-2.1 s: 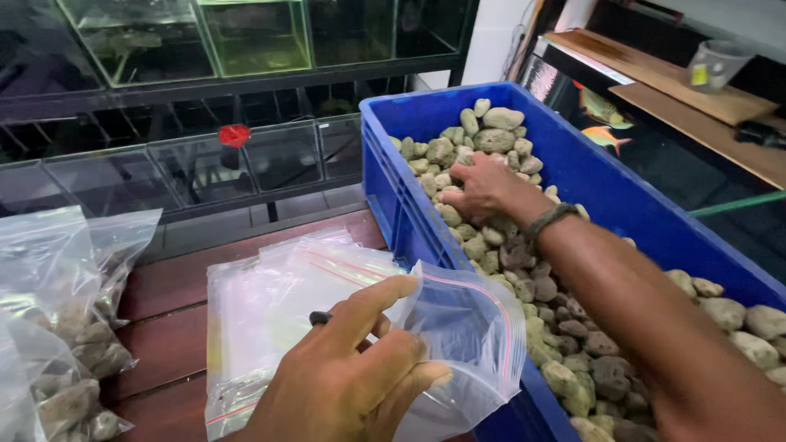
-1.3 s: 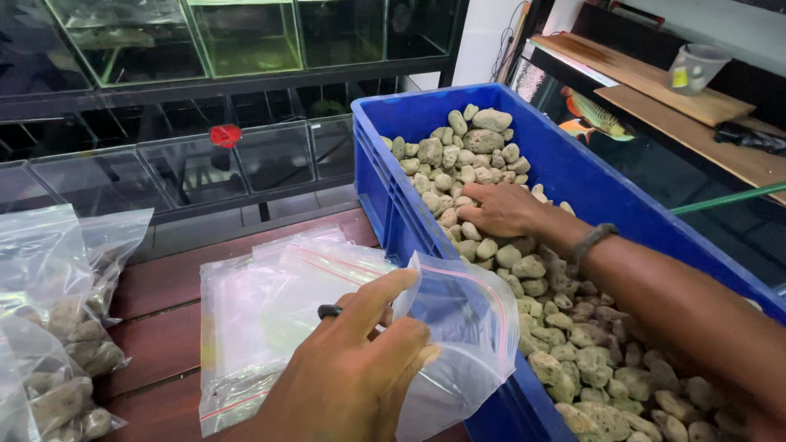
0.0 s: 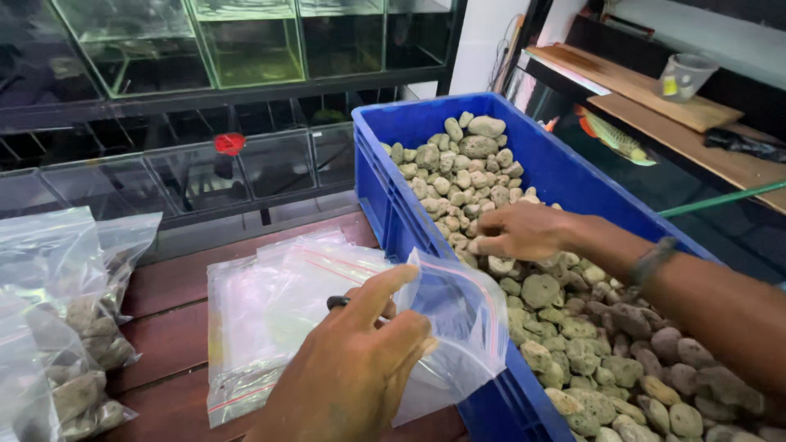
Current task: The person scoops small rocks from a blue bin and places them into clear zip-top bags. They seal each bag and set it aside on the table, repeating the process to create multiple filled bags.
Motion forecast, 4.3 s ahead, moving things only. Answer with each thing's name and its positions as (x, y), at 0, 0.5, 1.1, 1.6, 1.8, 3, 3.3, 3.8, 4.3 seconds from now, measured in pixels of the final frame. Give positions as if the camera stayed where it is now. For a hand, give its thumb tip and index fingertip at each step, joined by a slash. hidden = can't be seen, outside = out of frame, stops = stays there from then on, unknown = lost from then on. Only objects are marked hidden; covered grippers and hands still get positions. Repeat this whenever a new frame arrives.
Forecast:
clear zip-top bag: (448, 334) (448, 335) (450, 334) (448, 343) (448, 341) (430, 360) (431, 355) stops
handful of small rocks: hidden (508, 245) (520, 254) (530, 228) (493, 224) (441, 264) (408, 389) (403, 403) (406, 405)
handful of small rocks: hidden hidden hidden hidden hidden hidden hidden (455, 243) (466, 256)
left hand: (427, 346)/(407, 348) (415, 337)/(411, 337) (421, 337)/(413, 341) (411, 333)/(399, 349) (413, 329)/(406, 336) (397, 320)/(405, 320) (391, 328)/(397, 327) (389, 327)/(401, 330) (389, 333)/(399, 342)
right hand: (473, 244)/(477, 238) (497, 273)/(489, 244) (511, 286)/(506, 259) (510, 241)/(504, 233) (470, 240)/(454, 219) (410, 258)/(408, 268) (430, 224)/(428, 250) (426, 262)/(409, 220) (430, 261)/(423, 241)

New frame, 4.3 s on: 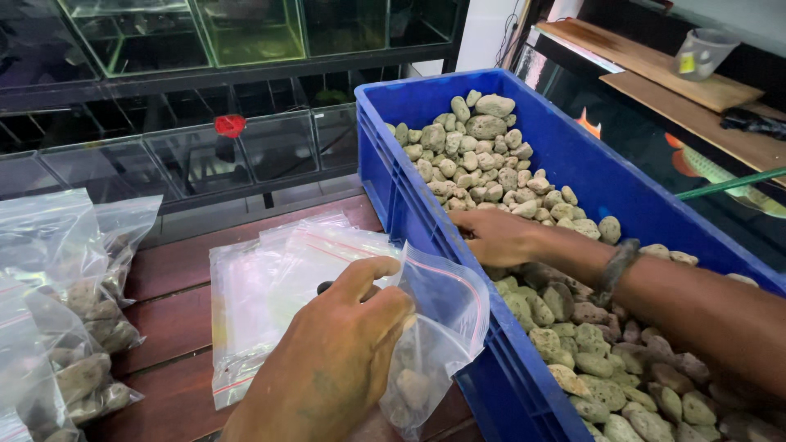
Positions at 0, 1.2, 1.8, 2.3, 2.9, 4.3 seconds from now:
clear zip-top bag: (432, 338) (425, 351) (431, 344) (434, 346) (437, 346) (417, 363)
handful of small rocks: (473, 239) (433, 282) hidden hidden hidden hidden
handful of small rocks: hidden hidden (487, 250) (505, 271) (519, 249) (446, 300)
left hand: (393, 318)/(403, 327) (391, 321)/(419, 317) (390, 324)/(407, 323) (395, 330)/(408, 336) (403, 329)/(409, 340) (387, 329)/(387, 351)
right hand: (435, 244)/(429, 225) (409, 269)/(408, 289) (468, 253)/(474, 262) (476, 283)/(474, 273) (502, 260)/(509, 263) (418, 277)/(437, 317)

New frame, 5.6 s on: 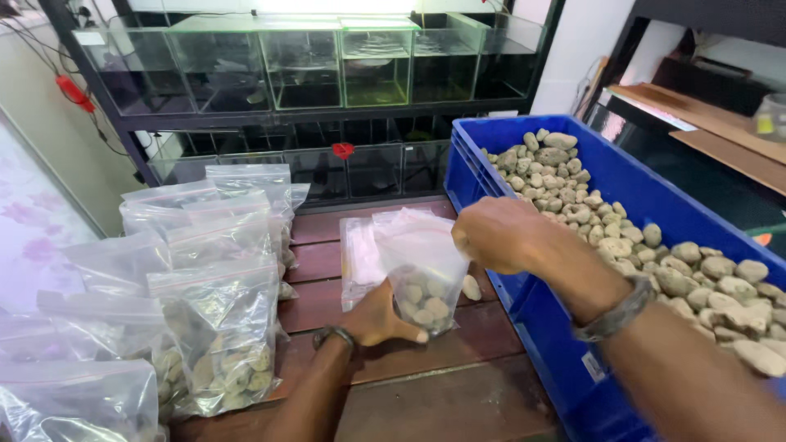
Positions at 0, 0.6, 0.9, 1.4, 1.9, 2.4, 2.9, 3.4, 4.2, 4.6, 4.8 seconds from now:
clear zip-top bag: (425, 280) (406, 292) (401, 291) (401, 294) (397, 291) (397, 289) (389, 291) (395, 299) (395, 295) (392, 294) (388, 292)
oval beige rock: (470, 287) (470, 287) (470, 287) (470, 287) (457, 279) (453, 232) hidden hidden hidden hidden hidden
left hand: (430, 342)/(414, 270) (411, 334)/(409, 290) (405, 346)/(410, 292) (401, 346)/(405, 302) (400, 341)/(396, 294) (400, 338)/(398, 293) (398, 335)/(395, 292) (402, 337)/(399, 293) (400, 340)/(401, 299) (404, 341)/(404, 297) (401, 340)/(396, 296)
right hand: (466, 252)/(475, 257) (413, 347)/(419, 289) (402, 341)/(399, 292) (405, 329)/(403, 288) (450, 285)/(456, 277) (456, 238)/(465, 220) (406, 333)/(403, 284) (402, 236)/(384, 266) (416, 238)/(424, 238) (492, 208)/(505, 190) (409, 204)/(443, 229)

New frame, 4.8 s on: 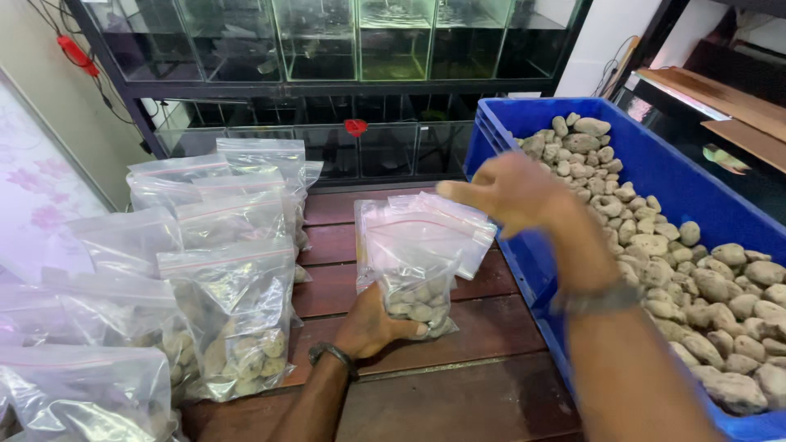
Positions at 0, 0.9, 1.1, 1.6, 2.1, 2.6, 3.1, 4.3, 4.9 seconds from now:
clear zip-top bag: (415, 282) (412, 291) (419, 290) (417, 290) (418, 293) (420, 296) (420, 293) (379, 313) (211, 387)
left hand: (428, 334)/(422, 287) (400, 273)/(401, 268) (385, 253)/(395, 253) (394, 253)/(396, 251) (411, 259)/(407, 253) (416, 259)/(417, 253) (400, 252)/(404, 249) (372, 408)/(316, 359) outside
right hand: (448, 192)/(483, 220) (426, 272)/(429, 265) (450, 247)/(441, 250) (453, 255)/(456, 230) (440, 255)/(429, 260) (430, 264)/(424, 268) (461, 255)/(453, 256) (391, 321)/(381, 304) (227, 427)/(232, 393)

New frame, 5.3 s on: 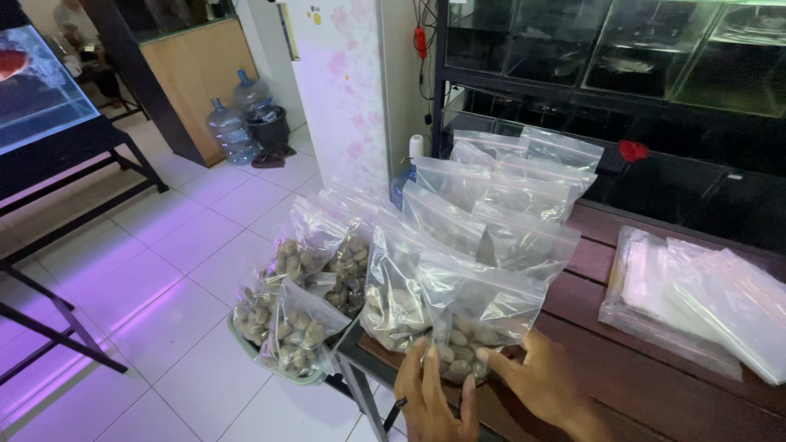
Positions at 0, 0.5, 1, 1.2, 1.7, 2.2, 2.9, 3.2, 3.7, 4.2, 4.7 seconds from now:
clear zip-top bag: (737, 313) (737, 313) (763, 309) (764, 308) (769, 333) (751, 289) (658, 303) (675, 302) (684, 302) stops
left hand: (469, 375)/(431, 350) (569, 416)/(571, 401) (747, 377)/(742, 352) (753, 381)/(746, 338) (724, 338)/(732, 349) (724, 286)/(712, 310) (679, 308)/(682, 316) (702, 326)/(692, 339) (702, 327)/(695, 340) (699, 323)/(691, 338) (698, 325)/(680, 346)
right hand: (479, 351)/(492, 340) (639, 322)/(637, 315) outside outside (767, 335)/outside (752, 333)/(754, 316) (679, 335)/(686, 316) (686, 344)/(686, 329) (706, 333)/(690, 332) stops

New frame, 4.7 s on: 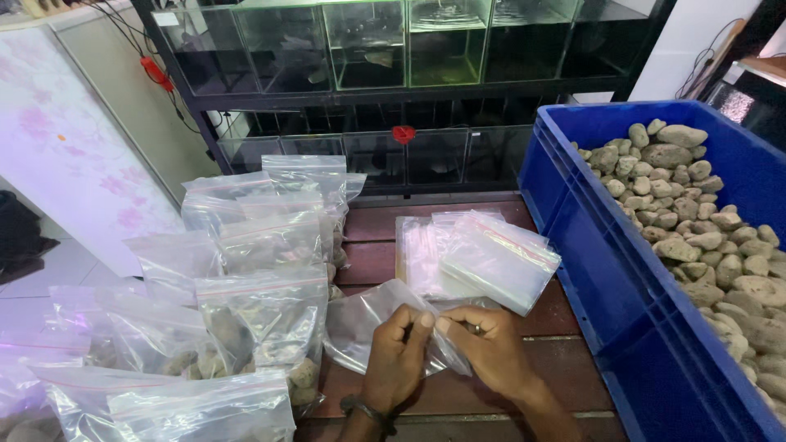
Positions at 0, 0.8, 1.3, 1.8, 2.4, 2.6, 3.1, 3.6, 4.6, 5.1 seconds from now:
clear zip-top bag: (387, 323) (390, 321) (439, 282) (435, 290) (423, 284) (407, 285) (451, 277) (468, 313) (619, 330) (626, 320)
left hand: (429, 315)/(426, 339) (438, 315)/(429, 328) (481, 284)/(473, 299) (465, 295)/(457, 310) (478, 297)/(466, 312) (482, 305)/(467, 311) (478, 336)/(486, 270) (478, 325)/(450, 296) (625, 321)/(574, 299) (636, 323)/(580, 290)
right hand: (438, 323)/(429, 324) (442, 319)/(434, 314) (491, 289)/(482, 291) (514, 290)/(512, 295) (494, 302)/(487, 283) (460, 281)/(448, 263) (463, 302)/(454, 235) (472, 301)/(455, 259) (690, 262)/(716, 218) (683, 272)/(693, 250)

